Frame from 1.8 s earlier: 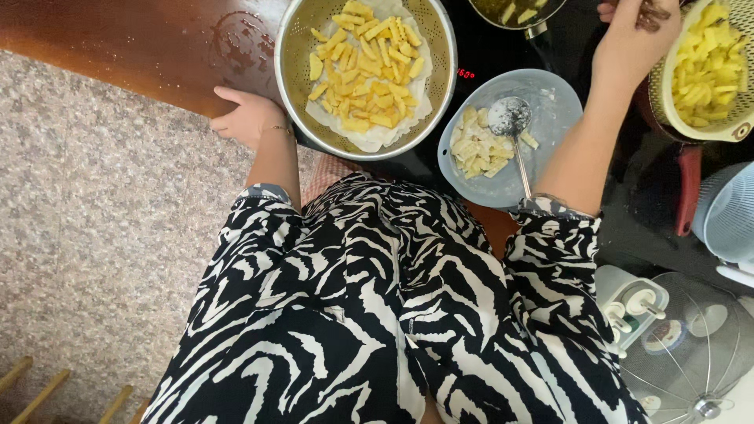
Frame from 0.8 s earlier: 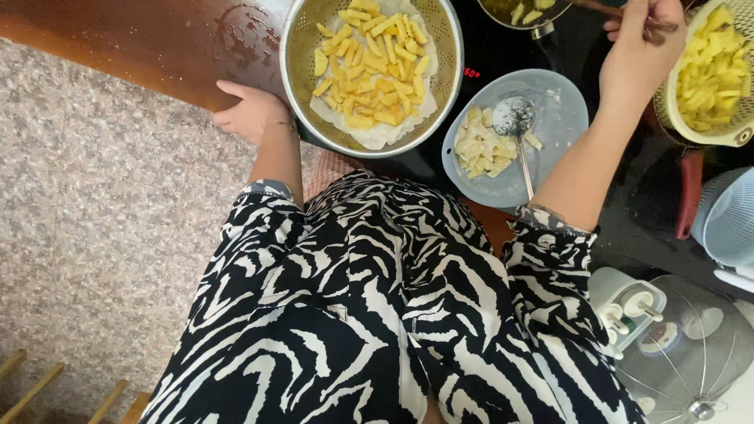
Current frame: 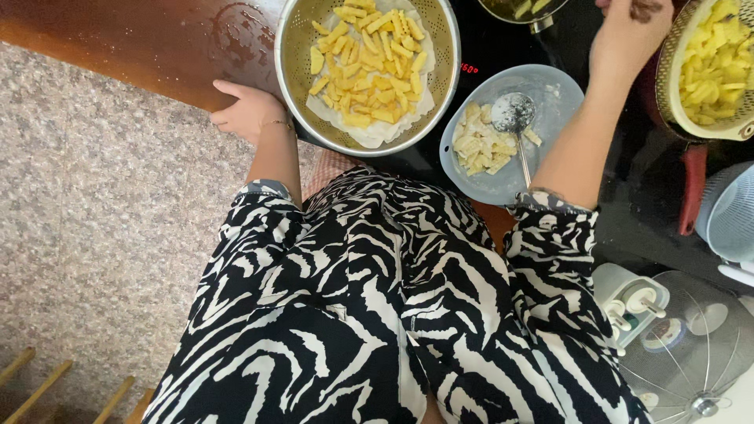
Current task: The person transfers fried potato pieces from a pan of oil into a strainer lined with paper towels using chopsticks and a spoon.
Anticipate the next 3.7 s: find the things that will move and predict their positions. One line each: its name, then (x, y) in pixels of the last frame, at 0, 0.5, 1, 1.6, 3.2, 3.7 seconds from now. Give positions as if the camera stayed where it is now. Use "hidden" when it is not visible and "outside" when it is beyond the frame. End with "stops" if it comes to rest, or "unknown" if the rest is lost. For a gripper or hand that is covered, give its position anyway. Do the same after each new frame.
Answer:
pair of wooden chopsticks: (642, 9) outside outside (672, 0) hidden (627, 4)

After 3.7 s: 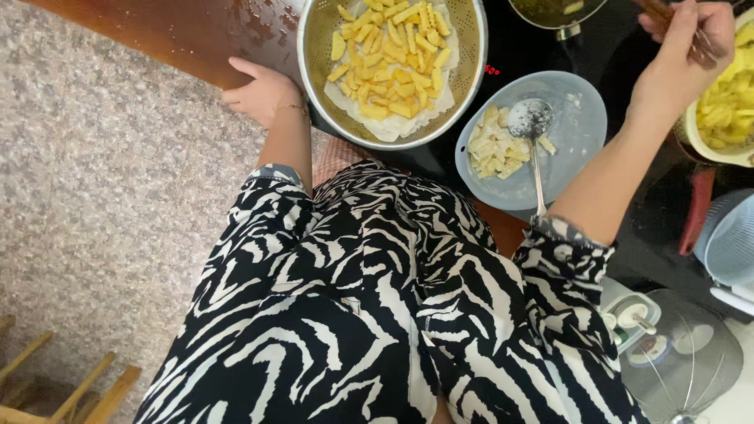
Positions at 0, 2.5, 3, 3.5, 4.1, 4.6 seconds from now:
pair of wooden chopsticks: (663, 14) hidden hidden (685, 44) (553, 36) (664, 43)

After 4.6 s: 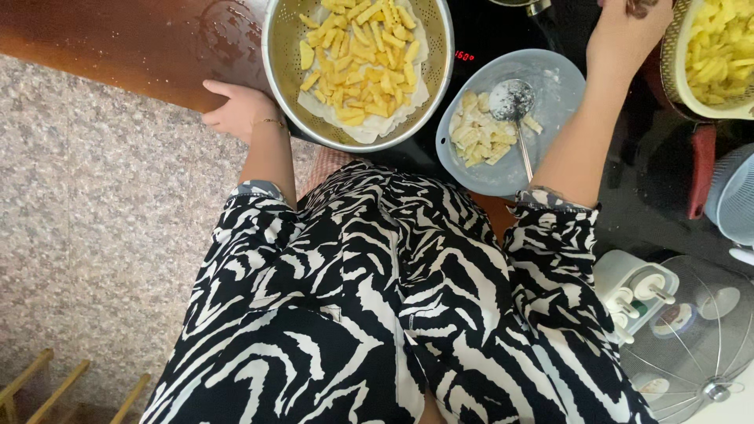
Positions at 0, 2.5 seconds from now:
pair of wooden chopsticks: (637, 7) outside

